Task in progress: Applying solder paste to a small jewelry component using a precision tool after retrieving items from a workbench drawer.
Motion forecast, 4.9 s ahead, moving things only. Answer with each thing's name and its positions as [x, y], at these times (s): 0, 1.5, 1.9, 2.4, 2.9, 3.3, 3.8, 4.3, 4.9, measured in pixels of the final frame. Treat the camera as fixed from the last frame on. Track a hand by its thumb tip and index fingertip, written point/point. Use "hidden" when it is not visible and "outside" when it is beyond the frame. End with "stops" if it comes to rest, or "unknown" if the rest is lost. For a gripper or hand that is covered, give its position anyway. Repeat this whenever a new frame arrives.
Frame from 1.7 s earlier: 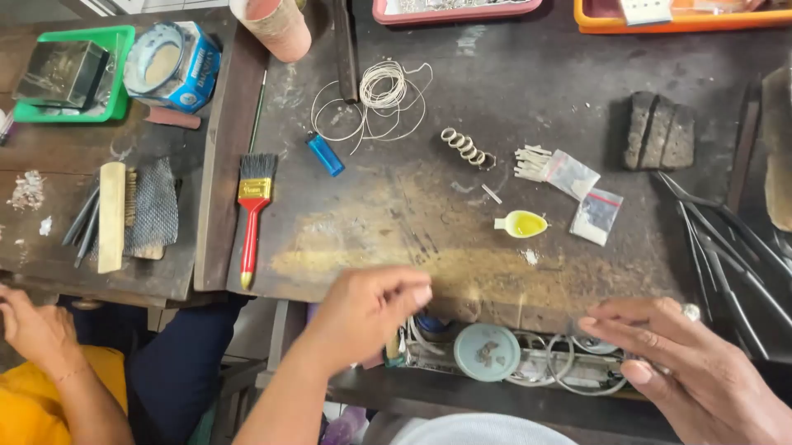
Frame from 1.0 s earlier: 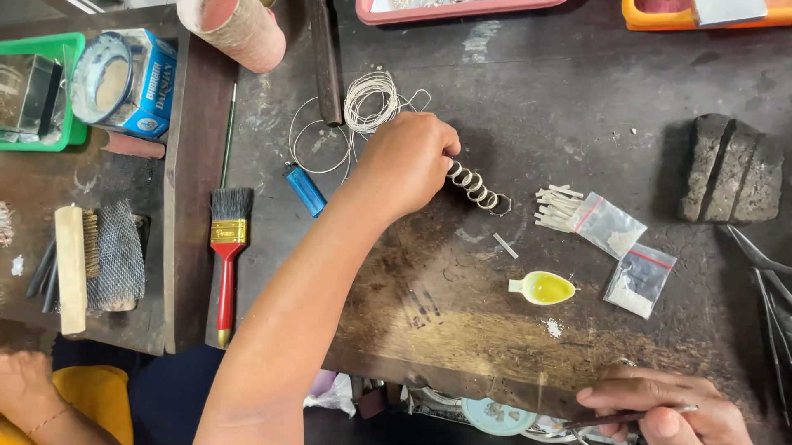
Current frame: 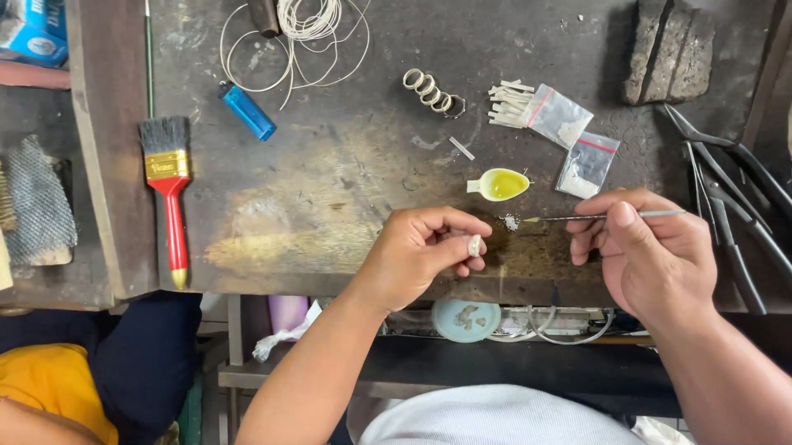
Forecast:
small silver ring: [475, 246] [482, 237] [486, 245] [489, 249] [487, 246] [487, 239] stops
thin brown applicator brush with silver end: [603, 216] [594, 212] [590, 188] [581, 183] [586, 180] [575, 224] [558, 230] [560, 228] [579, 213]
right hand: [616, 208]/[585, 212] [592, 220]/[576, 206] [575, 186]/[578, 181] [568, 178]/[575, 181] [574, 175]/[578, 176] [573, 220]/[573, 227] [548, 225]/[547, 226] [553, 225]/[553, 226] [572, 209]/[574, 210]

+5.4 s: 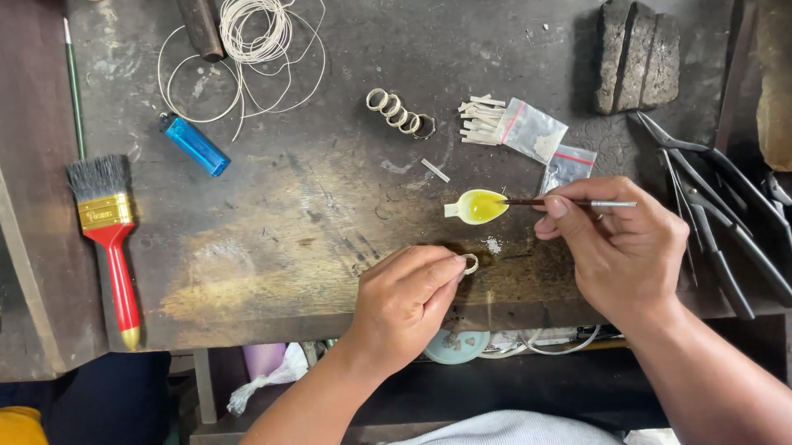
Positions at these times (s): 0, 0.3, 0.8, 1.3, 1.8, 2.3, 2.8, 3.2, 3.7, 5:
thin brown applicator brush with silver end: [566, 203] [564, 204] [577, 231] [548, 251] [548, 253] [579, 234] [570, 236] [574, 235] [552, 256] [551, 259]
left hand: [459, 268]/[464, 263] [459, 268]/[464, 263] [456, 267]/[463, 262] [455, 268]/[465, 263] [457, 266]/[464, 261] [470, 272]/[468, 272] [469, 274]/[466, 277] stops
right hand: [551, 200]/[555, 198] [552, 198]/[553, 197] [567, 228]/[567, 228] [535, 245]/[533, 245] [533, 248]/[535, 246] [560, 237]/[564, 225] [551, 236]/[556, 228] [556, 239]/[565, 225] [549, 260]/[549, 253] [545, 264]/[546, 252]

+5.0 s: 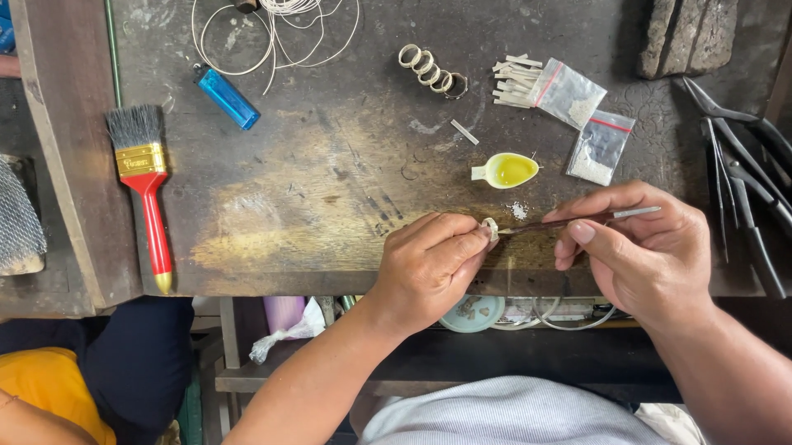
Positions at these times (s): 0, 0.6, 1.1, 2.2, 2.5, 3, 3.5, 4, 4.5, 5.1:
thin brown applicator brush with silver end: [578, 221] [578, 223] [576, 222] [577, 221] [576, 222] [614, 204] [594, 200] [600, 198] [579, 219] [576, 220]
right hand: [571, 226]/[573, 215] [576, 224]/[577, 220] [575, 221]/[576, 221] [576, 220]/[579, 219] [573, 221]/[577, 219] [609, 199]/[602, 200] [583, 195]/[585, 191] [592, 191]/[593, 192] [582, 215]/[576, 221] [577, 219]/[572, 219]

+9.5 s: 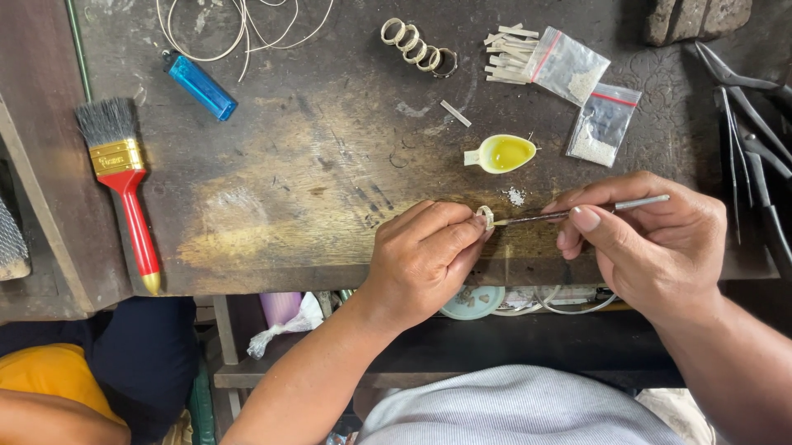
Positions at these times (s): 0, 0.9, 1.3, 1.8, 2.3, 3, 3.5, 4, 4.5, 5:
thin brown applicator brush with silver end: [580, 211] [606, 180] [586, 207] [576, 210] [579, 210] [582, 211] [581, 211] [581, 212] [584, 210] [589, 206]
right hand: [574, 212]/[575, 204] [595, 173]/[596, 175] [588, 203]/[582, 204] [573, 211]/[573, 204] [572, 213]/[573, 207] [576, 214]/[574, 205] [575, 213]/[576, 207] [575, 212]/[577, 208] [582, 212]/[583, 205] [590, 205]/[589, 203]

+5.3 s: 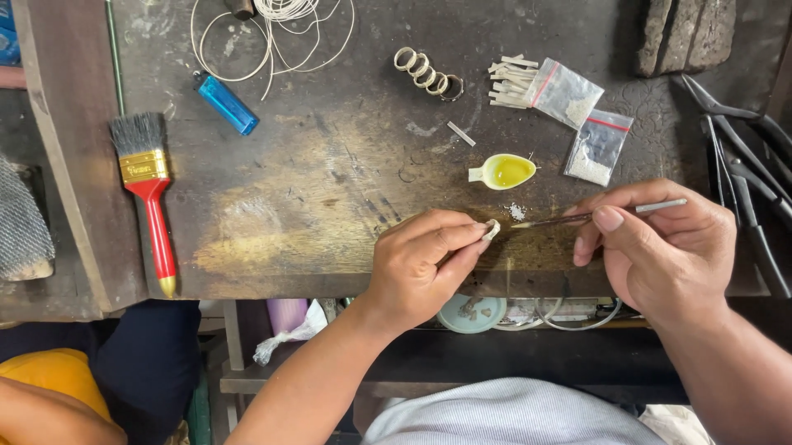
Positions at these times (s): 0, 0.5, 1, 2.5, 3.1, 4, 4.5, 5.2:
small silver ring: [491, 230] [471, 235] [475, 229] [484, 245] stops
thin brown applicator brush with silver end: [598, 214] [589, 214] [584, 212] [595, 170] [609, 191] [565, 234] [565, 235] [594, 206]
left hand: [486, 240]/[484, 232] [467, 237]/[468, 225] [468, 236]/[466, 231] [473, 235]/[485, 231] [475, 243]/[484, 241] [476, 243]/[482, 240] [475, 243]/[483, 239] [477, 244]/[489, 234]
right hand: [599, 211]/[600, 223] [584, 212]/[582, 210] [583, 208]/[581, 209] [590, 162]/[592, 167] [615, 185]/[610, 188] [568, 233]/[564, 234] [565, 234]/[561, 233] [591, 199]/[587, 200]

